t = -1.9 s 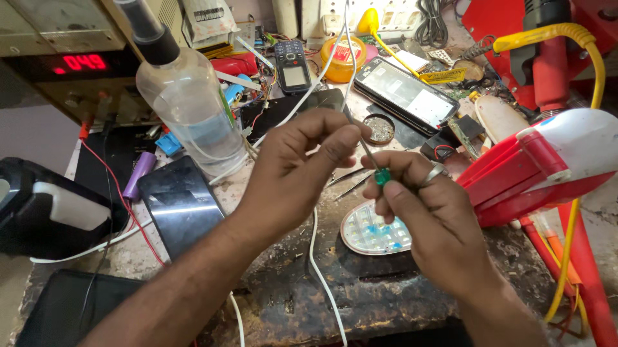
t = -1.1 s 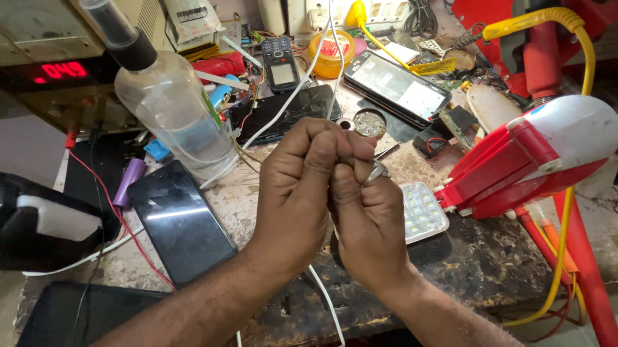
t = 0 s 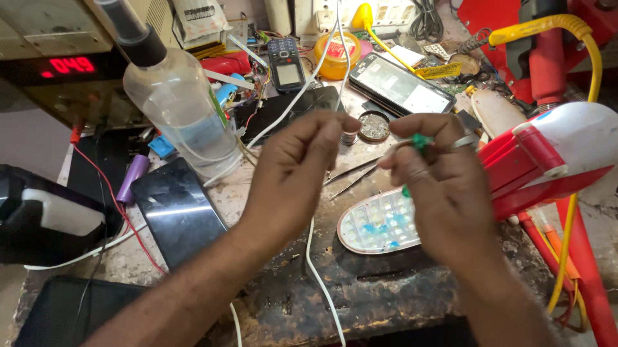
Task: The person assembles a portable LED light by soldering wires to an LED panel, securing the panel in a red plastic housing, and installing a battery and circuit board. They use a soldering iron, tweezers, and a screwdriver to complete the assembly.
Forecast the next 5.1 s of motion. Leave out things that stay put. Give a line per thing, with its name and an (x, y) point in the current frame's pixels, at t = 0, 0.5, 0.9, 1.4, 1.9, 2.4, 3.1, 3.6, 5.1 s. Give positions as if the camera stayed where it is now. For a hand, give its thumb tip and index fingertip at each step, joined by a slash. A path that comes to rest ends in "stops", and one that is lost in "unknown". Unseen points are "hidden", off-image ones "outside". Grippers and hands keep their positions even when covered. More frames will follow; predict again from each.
green-handled screwdriver: (417, 143) (434, 155) (412, 168) (395, 174) (405, 179) (400, 178) (471, 240) (478, 252) (476, 232)
left hand: (335, 124)/(352, 119) (358, 161)/(361, 149) (361, 171)/(371, 158) (361, 182)/(369, 154) (353, 195)/(353, 178) (361, 194)/(358, 178) (292, 259)/(297, 248) (275, 232)/(278, 229) (290, 249)/(289, 224)
right hand: (396, 153)/(393, 128) (412, 172)/(422, 139) (410, 178)/(415, 153) (397, 183)/(398, 164) (408, 185)/(406, 167) (404, 192)/(409, 170) (473, 235)/(481, 231) (424, 240)/(427, 230) (454, 228)/(450, 223)

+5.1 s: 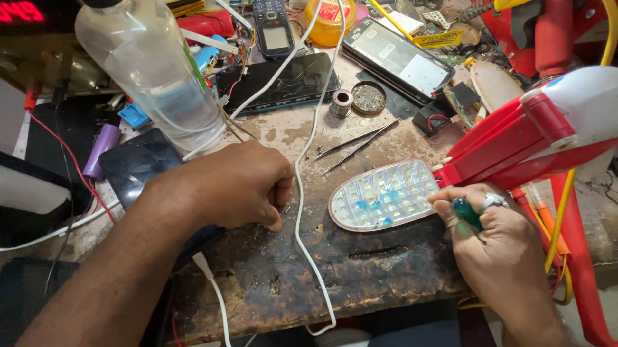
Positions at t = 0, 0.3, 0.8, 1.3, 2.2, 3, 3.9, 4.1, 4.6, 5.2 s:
green-handled screwdriver: (464, 209) (463, 207) (458, 218) (465, 222) (464, 264) (426, 156) (422, 163) (424, 165) (470, 214) (489, 228)
tiny metal screw: (284, 210) (284, 210) (284, 210) hidden hidden hidden hidden hidden hidden (337, 208)
left hand: (278, 227)/(277, 202) (277, 227)/(276, 203) (278, 227)/(274, 206) (279, 212)/(275, 206) (362, 208)/(354, 210) (328, 134)/(331, 125) (313, 144)/(325, 135) (305, 153)/(313, 147) (313, 149)/(313, 146) (330, 205)/(338, 201)
right hand: (442, 206)/(439, 200) (440, 201)/(435, 199) (440, 205)/(441, 191) (447, 212)/(441, 194) (407, 233)/(426, 211) (442, 152)/(443, 155) (428, 172)/(443, 169) (431, 166)/(432, 149) (442, 206)/(440, 172) (453, 212)/(460, 191)

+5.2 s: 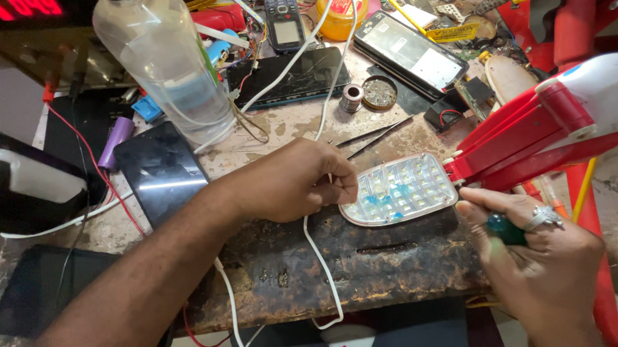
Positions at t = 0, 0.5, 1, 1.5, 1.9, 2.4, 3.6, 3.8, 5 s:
green-handled screwdriver: (501, 227) (516, 234) (527, 234) (555, 212) (555, 210) (535, 184) (509, 179) (499, 185) (490, 177)
red and white folding LED lamp: (512, 136) (512, 136) (512, 136) (512, 136) (512, 136) (514, 132) (511, 132) (509, 121) (519, 115)
left hand: (339, 201)/(347, 198) (336, 203)/(348, 201) (341, 206)/(346, 202) (339, 205)/(346, 200) (338, 199)/(350, 196) (397, 262)/(408, 207) (397, 247)/(405, 212) stops
right hand: (464, 210)/(471, 188) (477, 211)/(489, 194) (482, 208)/(497, 189) (531, 211)/(543, 179) (547, 208)/(559, 189) (514, 183)/(593, 164) (474, 182)/(549, 156) (478, 184)/(530, 144) (472, 193)/(461, 122)

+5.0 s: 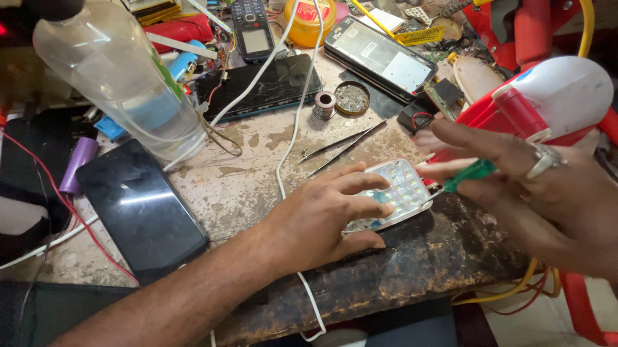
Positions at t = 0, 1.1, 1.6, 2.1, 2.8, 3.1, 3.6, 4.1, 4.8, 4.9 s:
green-handled screwdriver: (465, 175) (462, 176) (451, 175) (448, 171) (467, 168) (452, 134) (444, 131) (437, 117) (418, 117) (422, 116)
red and white folding LED lamp: (485, 118) (481, 121) (481, 121) (486, 122) (480, 127) (482, 131) (508, 121) (549, 108) (526, 115) (546, 111)
right hand: (450, 192)/(435, 122) (453, 196)/(438, 124) (459, 190)/(458, 142) (442, 199)/(461, 140) (443, 179)/(499, 123) (432, 148)/(488, 105) (433, 148)/(475, 98) (421, 122)/(441, 77) (404, 116)/(412, 25) (399, 122)/(392, 55)

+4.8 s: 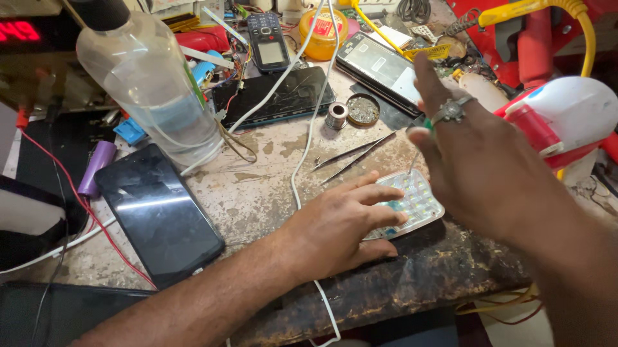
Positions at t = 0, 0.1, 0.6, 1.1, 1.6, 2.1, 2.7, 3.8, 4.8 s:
green-handled screwdriver: (425, 129) (428, 128) (427, 144) (422, 138) (431, 140) (424, 129) (439, 142) (431, 158) (391, 205)
red and white folding LED lamp: (526, 130) (546, 127) (549, 115) (521, 133) (525, 133) (515, 143) (521, 129) (507, 152) (491, 153)
left hand: (393, 255)/(402, 222) (393, 255)/(401, 221) (390, 254)/(403, 222) (388, 253)/(403, 222) (387, 256)/(399, 225) (386, 258)/(399, 226) (388, 257)/(401, 224) (349, 248)/(367, 176) (346, 228)/(368, 203)
right hand: (411, 128)/(421, 43) (405, 134)/(400, 70) (427, 133)/(404, 91) (422, 141)/(426, 75) (422, 141)/(428, 94) (410, 152)/(444, 96) (437, 139)/(436, 92) (416, 174)/(450, 132) (381, 225)/(421, 179)

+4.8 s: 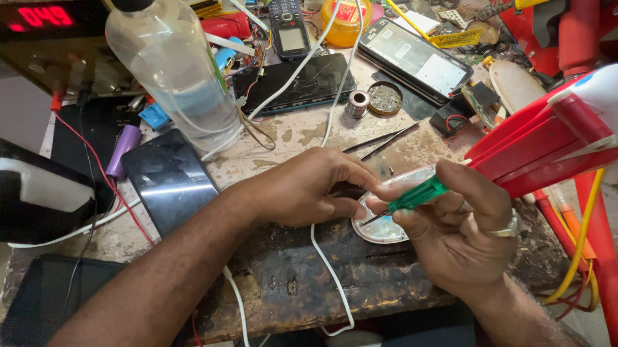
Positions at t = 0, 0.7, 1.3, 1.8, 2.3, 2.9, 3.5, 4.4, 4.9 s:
green-handled screwdriver: (410, 198) (402, 183) (397, 187) (391, 192) (377, 206) (368, 213) (358, 227) hidden hidden
red and white folding LED lamp: (521, 147) (527, 143) (524, 139) (520, 142) (519, 144) (516, 149) (515, 152) (517, 157) (511, 157)
left hand: (362, 220)/(386, 195) (353, 258)/(383, 160) (364, 253)/(388, 154) (368, 259)/(385, 121) (366, 259)/(392, 173) (365, 268)/(402, 197) (362, 271)/(402, 193) (363, 252)/(396, 193) (358, 249)/(391, 191)
right hand: (400, 218)/(444, 171) (387, 208)/(394, 150) (376, 208)/(369, 148) (384, 216)/(368, 147) (364, 230)/(346, 165) (374, 222)/(352, 179) (376, 235)/(359, 203) (357, 230)/(356, 203) (368, 218)/(362, 194)

